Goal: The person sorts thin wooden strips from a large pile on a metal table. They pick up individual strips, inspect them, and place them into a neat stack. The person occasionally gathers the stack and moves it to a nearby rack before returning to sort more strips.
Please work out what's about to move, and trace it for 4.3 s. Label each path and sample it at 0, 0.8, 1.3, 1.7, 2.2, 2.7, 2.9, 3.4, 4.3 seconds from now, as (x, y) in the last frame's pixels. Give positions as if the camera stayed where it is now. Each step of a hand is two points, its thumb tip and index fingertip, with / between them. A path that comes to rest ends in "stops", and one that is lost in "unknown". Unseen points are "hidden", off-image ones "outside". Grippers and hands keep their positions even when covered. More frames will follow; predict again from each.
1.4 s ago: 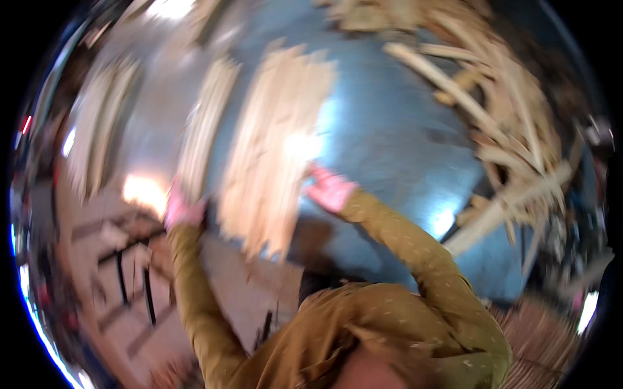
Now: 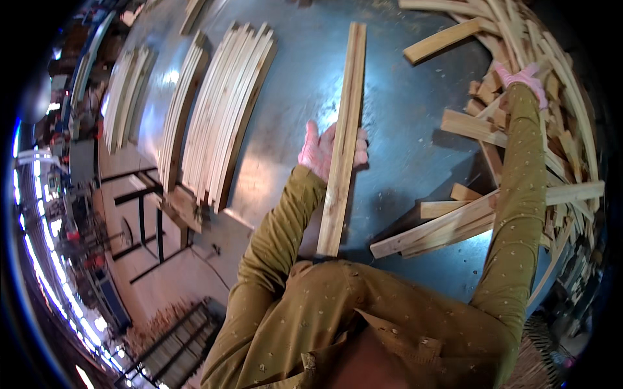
pair of wooden strips: (345, 141) (245, 134) hidden hidden hidden hidden hidden hidden hidden
pale wooden strip: hidden hidden (366, 127) (313, 144) (272, 120) hidden hidden hidden hidden
tan wooden strip: hidden hidden (320, 79) (277, 106) (324, 24) (353, 113) (302, 132) (187, 100) hidden
light wooden strip: hidden hidden (325, 125) (282, 143) (339, 81) (328, 137) (345, 117) (262, 135) hidden
left hand: (310, 119)/(357, 120) (275, 143)/(259, 120) (361, 138)/(374, 137) (314, 141)/(318, 138) (276, 145)/(263, 125) (301, 167)/(303, 155) (302, 162)/(309, 157) (180, 158)/(171, 149) (312, 153)/(342, 162)
right hand: (506, 72)/(538, 74) (523, 138)/(546, 125) (375, 195)/(393, 168) (355, 93)/(329, 72) (340, 97)/(344, 90) (345, 120)/(338, 123) (334, 129)/(351, 127) (250, 160)/(279, 141) (388, 139)/(379, 136)

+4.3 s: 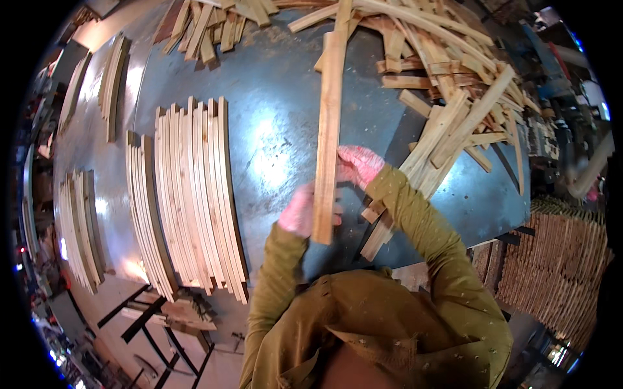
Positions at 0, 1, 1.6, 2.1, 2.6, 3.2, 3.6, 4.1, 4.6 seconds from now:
small bunch of wooden strips: (330, 131) (361, 126) hidden hidden hidden hidden hidden hidden hidden
dark-grained wooden strip: hidden hidden (291, 206) (273, 225) (231, 248) (273, 188) (396, 187) (510, 252) (479, 241)
reddish wooden strip: hidden hidden (357, 178) (333, 184) (241, 167) hidden hidden hidden hidden
bunch of long wooden strips: hidden hidden hidden hidden hidden (431, 163) (431, 163) (434, 148) (399, 123)
left hand: (298, 189)/(321, 184) (263, 226)/(244, 217) (282, 202)/(303, 195) (257, 205)/(277, 196) (194, 237)/(229, 200) (282, 203)/(292, 183) (379, 178)/(383, 160) (401, 192)/(381, 154) (361, 161)/(337, 144)
right hand: (346, 145)/(336, 147) (361, 185)/(363, 182) (344, 180)/(374, 149) (327, 178)/(327, 169) (250, 199)/(257, 188) (323, 252)/(316, 235) (459, 235)/(465, 210) (476, 278)/(475, 278) (472, 242)/(467, 247)

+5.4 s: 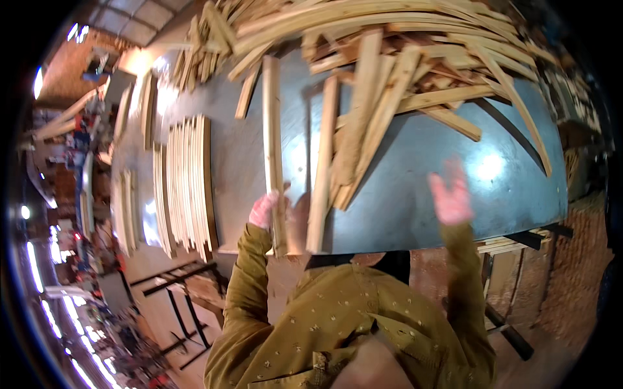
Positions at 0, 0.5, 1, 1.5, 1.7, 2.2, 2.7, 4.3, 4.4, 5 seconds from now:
slim wooden strip: (274, 156) (239, 171) (208, 177) hidden hidden hidden hidden hidden hidden hidden
bunch of long wooden strips: (370, 112) (355, 129) (367, 97) (367, 97) hidden hidden hidden hidden hidden hidden
long curved wooden strip: hidden hidden (416, 157) (550, 98) (421, 93) (277, 84) (281, 23) hidden hidden hidden
orange-tinted wooden strip: hidden hidden (317, 111) (317, 111) (317, 111) (317, 111) (318, 136) (269, 171) (269, 172) (233, 186)
knotty wooden strip: (323, 160) (323, 160) (323, 160) (323, 160) (323, 160) (323, 160) (323, 160) (255, 135) (259, 136) (239, 178)
left hand: (276, 190)/(288, 184) (236, 184)/(252, 183) (215, 209)/(198, 197) (292, 132)/(283, 111) (348, 149)/(362, 128) (256, 139)/(265, 130) (241, 171)/(251, 168) (249, 190)/(263, 188) (252, 193)/(265, 191) (228, 216)/(218, 209)
right hand: (440, 188)/(460, 165) (348, 172)/(379, 140) (431, 209)/(448, 177) (577, 250)/(586, 223) (427, 172)/(434, 142) (281, 144)/(282, 142) (294, 141)/(279, 114) (251, 130)/(252, 136) (254, 131)/(256, 136) (226, 180)/(248, 162)

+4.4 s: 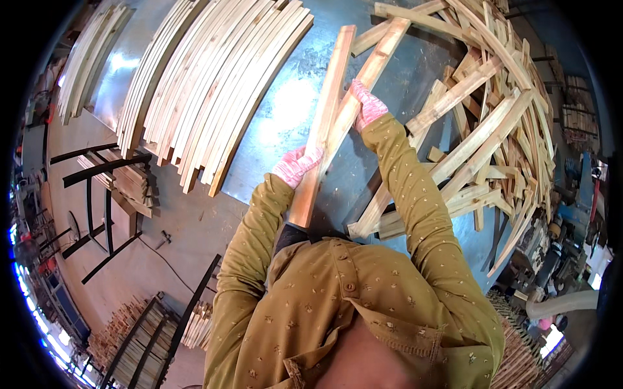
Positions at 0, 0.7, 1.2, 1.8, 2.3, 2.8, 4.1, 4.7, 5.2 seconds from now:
wide stack of wooden strips: (219, 86) (219, 86) (235, 81) (239, 83) hidden (250, 70) (103, 76) (98, 85) (90, 83)
narrow stack of wooden strips: (154, 71) (154, 71) (154, 71) (154, 71) (154, 71) (154, 71) (63, 96) (49, 194) (81, 197)
orange-tinted wooden strip: (324, 124) (267, 106) hidden hidden hidden hidden hidden hidden hidden
knotty wooden strip: (358, 92) (283, 106) hidden hidden hidden hidden hidden hidden hidden
left hand: (318, 151)/(322, 152) (252, 147)/(240, 129) (203, 78)/(184, 64) (215, 44)/(213, 44) unknown
right hand: (359, 83)/(349, 85) (273, 99)/(306, 95) (292, 109)/(319, 100) (294, 68)/(328, 68) unknown

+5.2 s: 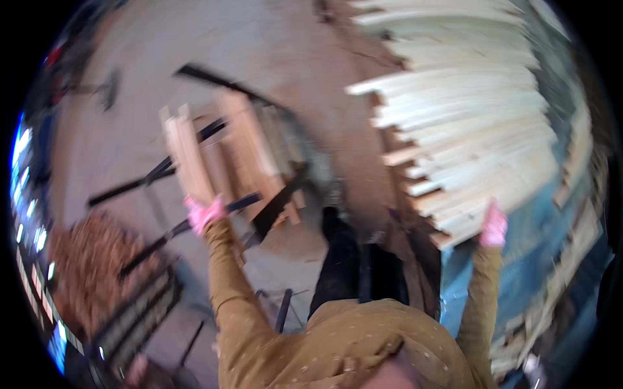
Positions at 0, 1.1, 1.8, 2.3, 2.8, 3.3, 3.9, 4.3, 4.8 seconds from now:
narrow stack of wooden strips: (195, 175) (243, 166) stops
flat wooden strip: hidden hidden hidden hidden (479, 384) (482, 372) (483, 361) (483, 361) (484, 336)
yellowish wooden strip: hidden hidden hidden hidden hidden (471, 373) (471, 373) (471, 376) (494, 352)
left hand: (219, 199)/(185, 201) (346, 184)/(331, 169) (243, 303)/(253, 264) (231, 168)/(224, 164) (391, 335)/(395, 319) (439, 382)/(440, 374) outside (469, 378)/(473, 371) (470, 347)/(465, 336)
right hand: (482, 206)/(493, 191) (554, 110)/(564, 114) unknown

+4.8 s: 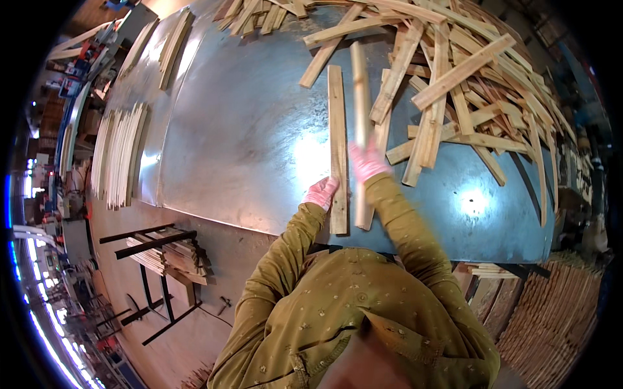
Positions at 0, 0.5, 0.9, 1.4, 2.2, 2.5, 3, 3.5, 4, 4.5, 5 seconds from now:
flat wooden strip: (338, 148) (279, 128) (286, 126) (241, 136) (226, 151) (223, 153) (209, 162) (209, 162) hidden hidden hidden
yellowish wooden strip: (361, 126) (283, 139) hidden hidden hidden hidden hidden hidden hidden hidden hidden
brownish wooden strip: (397, 70) (372, 64) (298, 121) hidden hidden hidden hidden hidden hidden hidden hidden
plain wooden strip: (380, 141) (380, 141) (372, 131) (262, 146) hidden hidden hidden hidden hidden hidden hidden
handful of wooden strips: hidden hidden hidden hidden (431, 72) (424, 73) (328, 95) (283, 129) hidden hidden hidden
small stack of wooden strips: hidden hidden hidden (253, 145) (236, 151) (229, 154) (213, 160) (213, 160) (214, 150) (216, 152) (196, 152)
left hand: (337, 178)/(333, 180) (292, 179)/(293, 180) (303, 170)/(301, 168) (258, 184)/(260, 182) (248, 190)/(215, 171) (249, 186)/(215, 172) (251, 173)/(220, 161) (257, 185)/(247, 185) (240, 206)/(204, 195) (228, 221)/(198, 199) (212, 202)/(197, 191)
right hand: (349, 143)/(373, 132) (350, 110)/(384, 92) (358, 149)/(378, 131) (250, 160)/(268, 137) (390, 113)/(422, 98) (421, 130)/(453, 109) (328, 149)/(323, 138) (280, 159)/(290, 155) (245, 204)/(249, 190) (232, 100)/(239, 81) (209, 125)/(224, 106)

